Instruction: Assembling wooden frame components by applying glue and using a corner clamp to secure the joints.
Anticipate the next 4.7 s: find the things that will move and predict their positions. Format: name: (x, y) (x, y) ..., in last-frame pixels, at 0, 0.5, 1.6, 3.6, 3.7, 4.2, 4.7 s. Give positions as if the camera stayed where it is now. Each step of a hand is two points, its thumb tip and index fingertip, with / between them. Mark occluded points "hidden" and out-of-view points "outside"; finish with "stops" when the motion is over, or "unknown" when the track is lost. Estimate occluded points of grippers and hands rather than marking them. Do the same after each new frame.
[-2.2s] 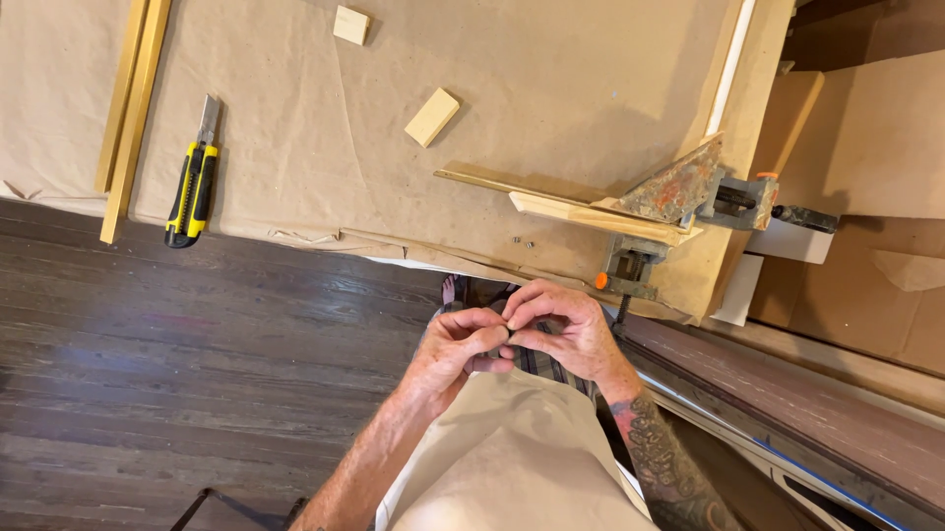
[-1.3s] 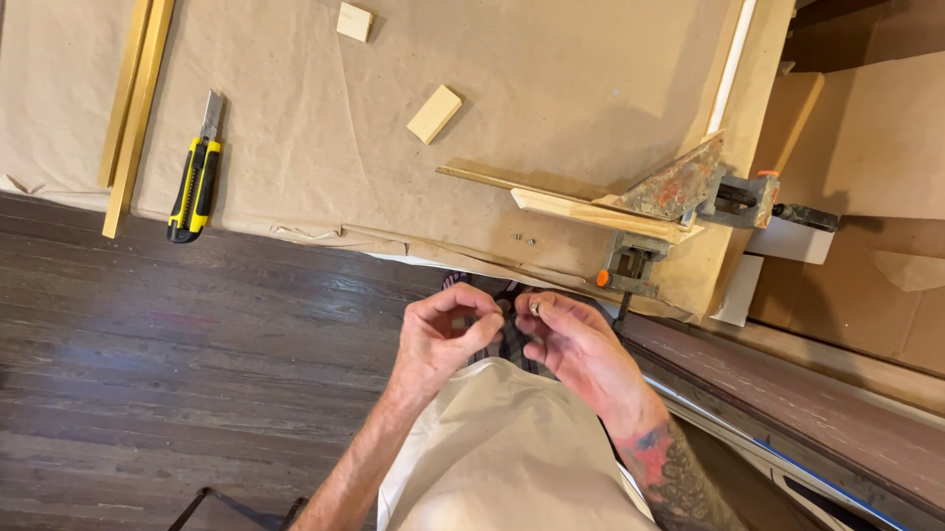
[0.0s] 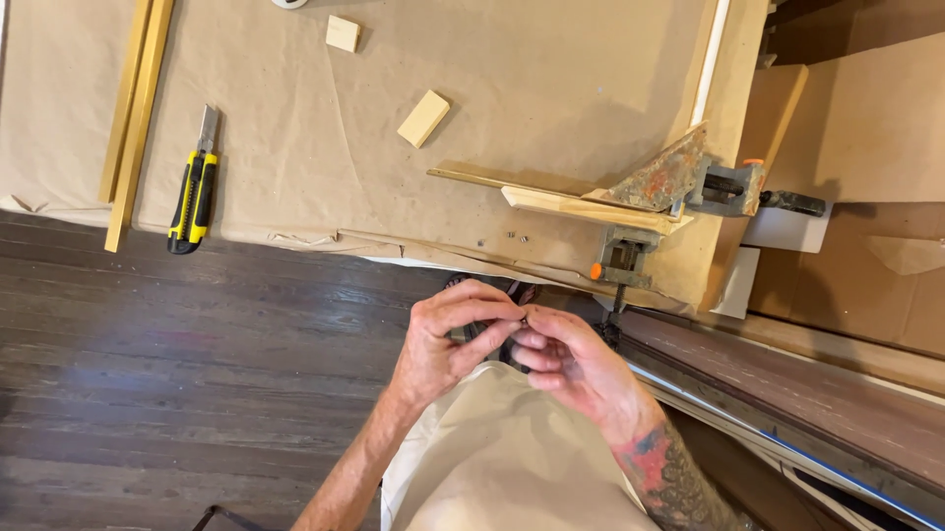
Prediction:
wooden-handled hammer: hidden hidden hidden hidden hidden (798, 247) (753, 274)
small metal V-nail: (524, 319) (515, 345) (480, 338) hidden hidden hidden hidden
left hand: (516, 322)/(522, 313) (507, 353)/(511, 344) (468, 346)/(472, 335) (665, 248)/(659, 252) (686, 230)/(680, 233) (675, 220)/(677, 227) (657, 225)/(673, 230)
right hand: (526, 315)/(514, 321) (517, 361)/(516, 347) (490, 348)/(478, 340) unknown

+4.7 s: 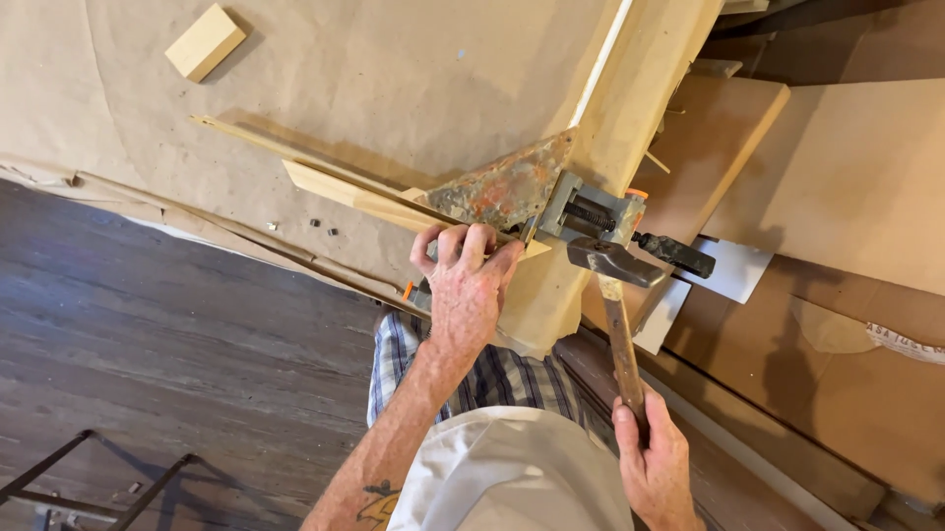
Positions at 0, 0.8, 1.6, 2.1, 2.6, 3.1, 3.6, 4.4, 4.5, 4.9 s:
wooden-handled hammer: (619, 327) (572, 317) (603, 326) (617, 373) (627, 407) (593, 330) (591, 318) (629, 324) (620, 320) (595, 308)
left hand: (502, 247)/(514, 258) (507, 245)/(516, 250) (498, 246)/(507, 265) (531, 262)/(509, 200) (531, 260)/(501, 193) (518, 269)/(510, 182) (511, 265)/(504, 183) (513, 265)/(498, 175) (511, 263)/(502, 177) (511, 258)/(501, 168)
right hand: (625, 411)/(621, 379) (593, 412)/(605, 363) (614, 417)/(618, 379) unknown

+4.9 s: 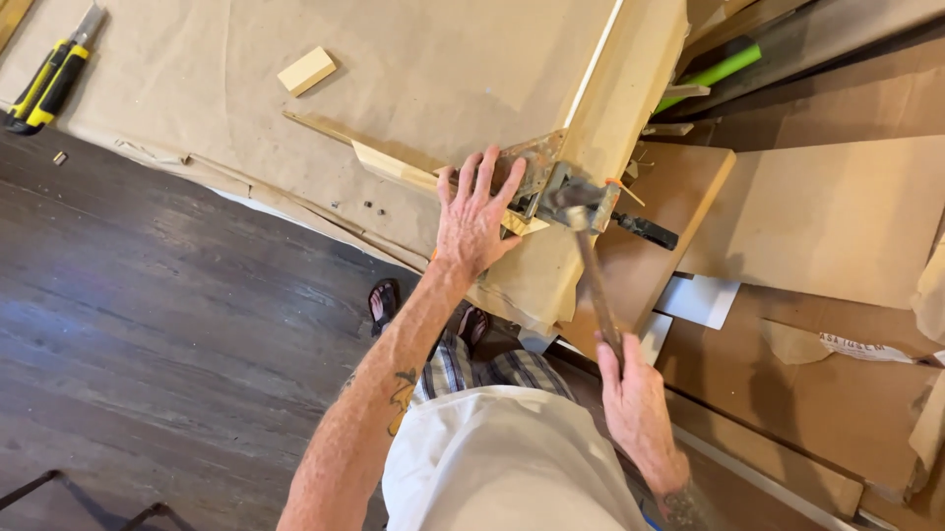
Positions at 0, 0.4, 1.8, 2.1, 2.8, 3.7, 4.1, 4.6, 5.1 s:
wooden-handled hammer: (592, 268) (609, 264) (621, 276) (598, 273) (651, 284) (470, 45) (458, 46) stops
left hand: (522, 242)/(520, 160) (523, 240)/(519, 160) (520, 240)/(520, 161) (522, 243)/(520, 161) (524, 257)/(530, 204) (467, 327)/(438, 309) (471, 321)/(463, 329) (472, 323)/(459, 343) (472, 330)/(460, 350)
right hand: (604, 349)/(600, 343) (606, 345)/(607, 338) (618, 348)/(615, 337) (601, 342)/(597, 336) (662, 355)/(642, 353) (437, 80)/(452, 71) (647, 252)/(643, 228) (615, 243)/(631, 225) (624, 248)/(642, 251)

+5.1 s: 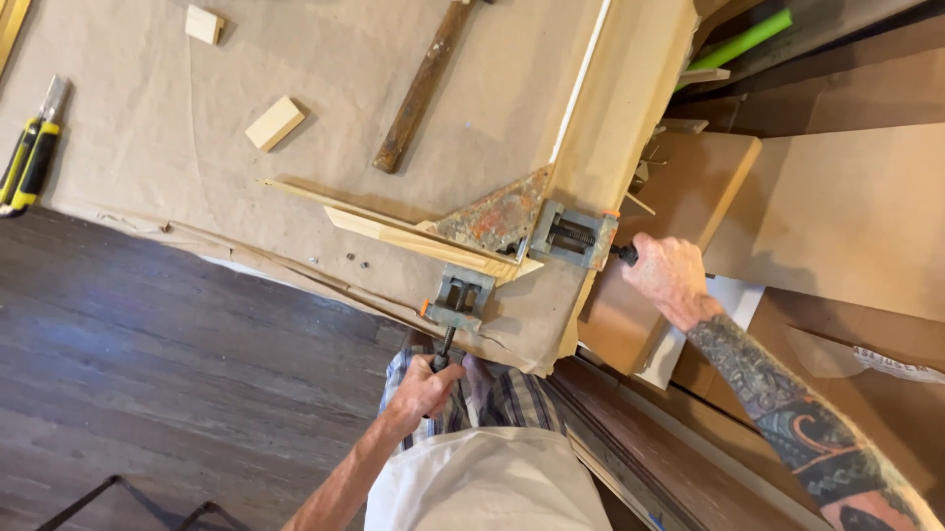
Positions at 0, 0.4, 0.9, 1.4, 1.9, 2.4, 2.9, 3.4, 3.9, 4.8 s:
paint-spattered triangular plate: (498, 217) (498, 217) (498, 217) (498, 217) (498, 217) (498, 217) (498, 217) (505, 213) (474, 152) (464, 163)
black clamp screw handle: (644, 258) (640, 267) (657, 274) stops
black clamp screw handle: (436, 373) (430, 390) (430, 390) (429, 390) (425, 389) (425, 390) (425, 390) (425, 390) (425, 390) (428, 398)
left hand: (462, 372)/(449, 395) (457, 371)/(448, 385) (445, 400)/(422, 386) (424, 386)/(440, 406) (424, 396)/(435, 397) (481, 307)/(429, 269) (435, 256)/(436, 209) (503, 257)/(489, 190) (474, 192)/(456, 133) (420, 408)/(424, 384)
right hand: (625, 267)/(645, 269) (608, 279)/(636, 272) (665, 259)/(655, 284) (660, 285)/(668, 276) (662, 291)/(657, 274) (663, 290)/(682, 263) (662, 290)/(677, 268) (658, 275)/(655, 267) (675, 257)/(654, 291) (654, 289)/(664, 275)

